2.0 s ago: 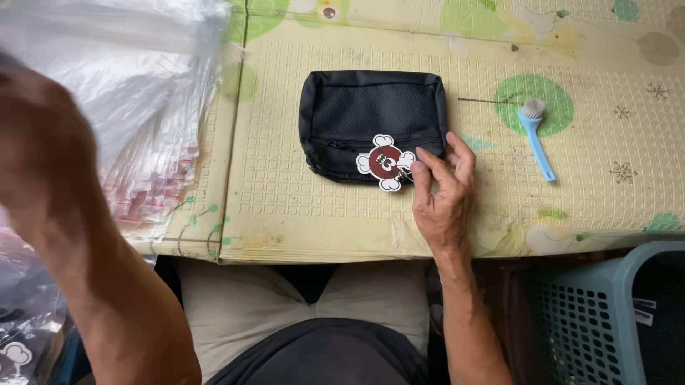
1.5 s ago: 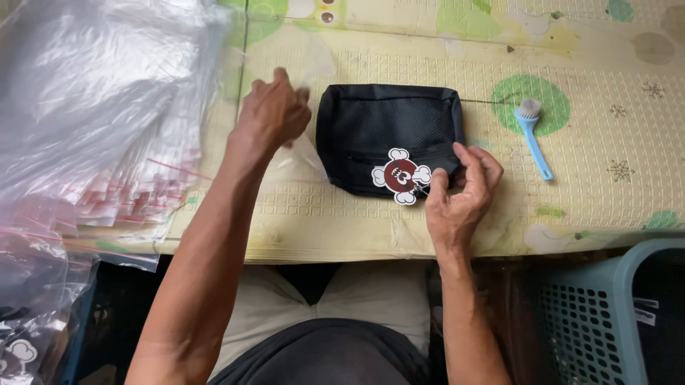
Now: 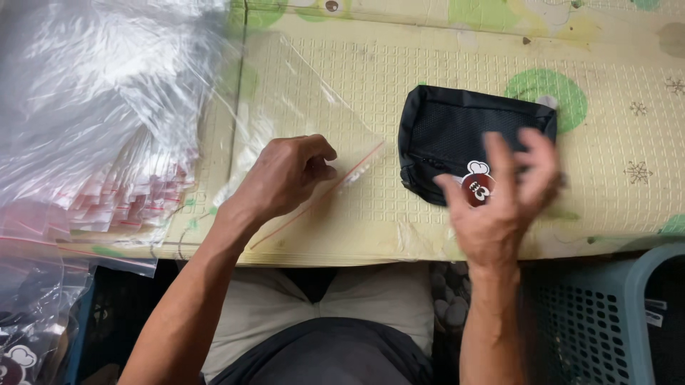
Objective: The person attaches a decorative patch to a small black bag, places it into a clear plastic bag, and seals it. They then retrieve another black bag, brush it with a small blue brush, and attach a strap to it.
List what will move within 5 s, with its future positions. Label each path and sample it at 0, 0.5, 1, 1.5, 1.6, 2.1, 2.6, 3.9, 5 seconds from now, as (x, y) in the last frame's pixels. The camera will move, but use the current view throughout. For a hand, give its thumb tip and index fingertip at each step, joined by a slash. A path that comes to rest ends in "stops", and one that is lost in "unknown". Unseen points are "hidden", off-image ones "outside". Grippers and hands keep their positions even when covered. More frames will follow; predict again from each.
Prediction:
black zip pouch with skull tag: (474, 144) (480, 149) (480, 149) (480, 149) (480, 149) (474, 146) (472, 151) (412, 133) (351, 142)
clear zip bag with red seal: (294, 139) (298, 163) (302, 136) (298, 147) (301, 149) (298, 139) stops
left hand: (327, 172)/(329, 163) (249, 253)/(248, 175) (261, 47)/(251, 25) unknown
right hand: (432, 177)/(489, 137) (389, 181)/(384, 169) (341, 218)/(343, 223) (339, 212)/(349, 194) (352, 215)/(365, 191) (502, 181)/(538, 166) (505, 187)/(544, 167) (451, 144)/(492, 98) (398, 170)/(427, 126)

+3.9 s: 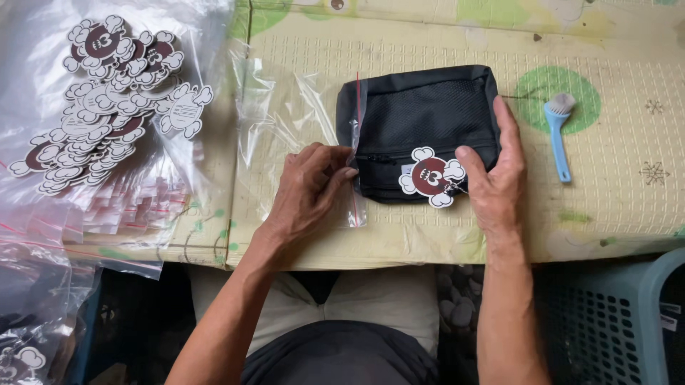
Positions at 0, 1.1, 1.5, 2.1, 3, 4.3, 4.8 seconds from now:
black zip pouch with skull tag: (420, 133) (356, 141) (318, 134) (273, 136) (279, 135) (309, 135) (284, 133)
clear zip bag with red seal: (300, 144) (301, 143) (294, 137) (275, 138) (287, 138) (318, 139) (311, 142)
left hand: (356, 168)/(352, 148) (377, 173)/(354, 130) (383, 181)/(359, 130) (387, 197)/(363, 124) (381, 213)/(339, 148) (119, 83)/(35, 52) (343, 213)/(339, 155)
right hand: (459, 143)/(503, 96) (405, 170)/(435, 124) (368, 165)/(389, 138) (352, 161)/(338, 150) (358, 142)/(361, 132) (404, 144)/(393, 134) (419, 99)/(434, 91)

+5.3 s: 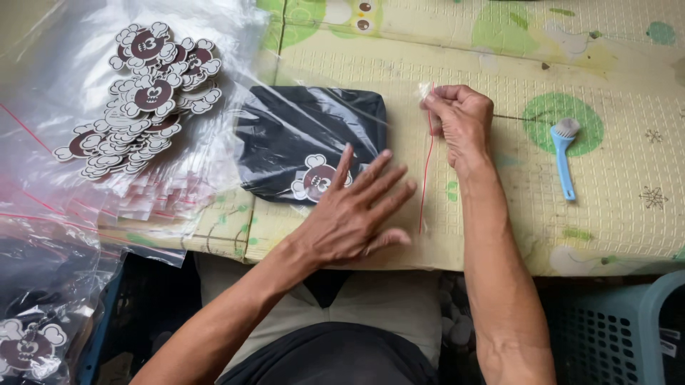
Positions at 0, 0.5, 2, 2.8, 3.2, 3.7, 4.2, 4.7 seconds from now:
clear zip bag with red seal: (334, 150) (339, 145) (345, 137) stops
left hand: (407, 235)/(413, 179) (408, 89)/(414, 90) (417, 76)/(395, 79) (439, 71)/(434, 75) (428, 72)/(436, 69) (426, 73)/(432, 73) (432, 67)/(433, 68) (437, 66)/(437, 72)
right hand: (426, 95)/(432, 93) (425, 92)/(434, 85) (367, 181)/(406, 137) (448, 155)/(462, 139) (442, 70)/(443, 71) (441, 65)/(441, 71) (440, 69)/(439, 76) (437, 68)/(436, 76)

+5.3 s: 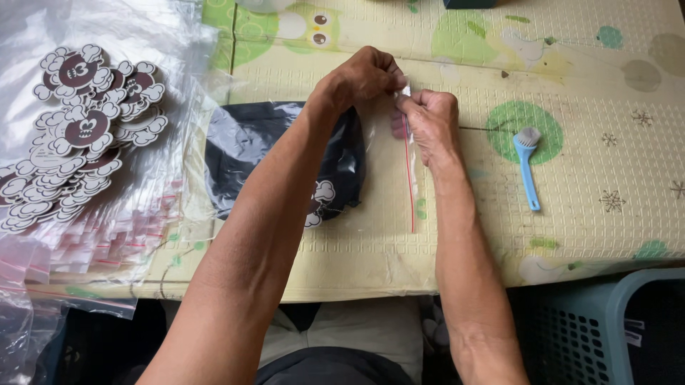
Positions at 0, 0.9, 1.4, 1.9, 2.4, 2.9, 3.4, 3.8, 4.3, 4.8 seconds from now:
left hand: (404, 82)/(396, 86) (401, 87)/(397, 92) (399, 90)/(397, 96) (400, 90)/(400, 96) (396, 93)/(398, 97) (392, 94)/(393, 99) (397, 95)/(393, 100) (393, 95)/(395, 99) (406, 87)/(401, 92) (408, 86)/(403, 92)
right hand: (395, 98)/(395, 109) (397, 108)/(397, 115) (400, 132)/(398, 139) (400, 142)/(404, 160) (402, 169)/(405, 184) (407, 205)/(403, 216) (410, 227)/(404, 239) (414, 234)/(407, 247) (444, 223)/(424, 238) (403, 108)/(409, 126)

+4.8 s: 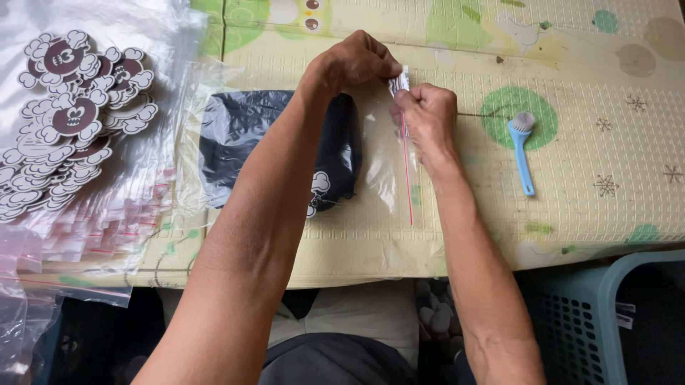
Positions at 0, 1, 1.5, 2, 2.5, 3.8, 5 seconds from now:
black zip pouch with skull tag: (273, 136) (273, 136) (309, 173) (294, 182) (84, 302) outside outside
clear zip bag with red seal: (301, 145) (300, 147) (331, 168) (337, 176) (171, 260) outside outside
pile of skull-and-bones tags: (70, 123) (70, 123) (70, 123) (70, 123) (70, 123) (70, 123) (32, 117)
left hand: (402, 71)/(397, 77) (387, 82)/(385, 86) (331, 81)/(300, 66) (234, 196)/(189, 157) outside outside (7, 178)/outside
right hand: (397, 93)/(403, 111) (410, 208)/(403, 224) (445, 214)/(439, 218) (352, 229)/(383, 206) (204, 319)/(217, 271) outside (30, 199)/outside

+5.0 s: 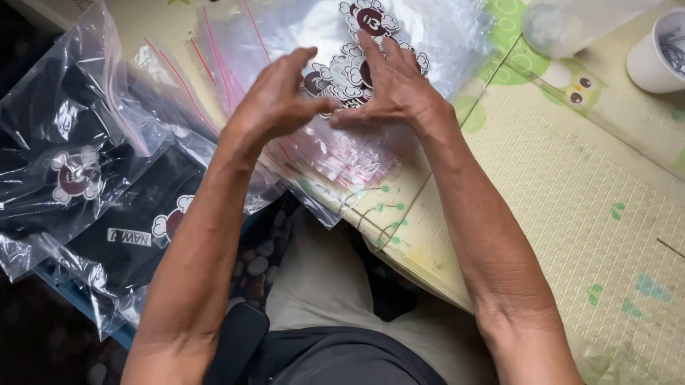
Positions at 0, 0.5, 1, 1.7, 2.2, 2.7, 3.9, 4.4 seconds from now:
pile of skull-and-bones tags: (359, 66) (372, 60) (383, 61) (402, 39) outside outside hidden hidden
empty clear zip bag: hidden hidden hidden hidden (448, 66) (554, 84) (564, 63) (306, 27)
left hand: (339, 104)/(313, 41) (375, 17)/(372, 36) (386, 5)/(370, 18) (389, 14)/(387, 10) outside outside (534, 1)/(538, 2) outside
right hand: (330, 124)/(361, 29) (355, 103)/(374, 30) (383, 102)/(384, 25) (393, 74)/(399, 21) unknown

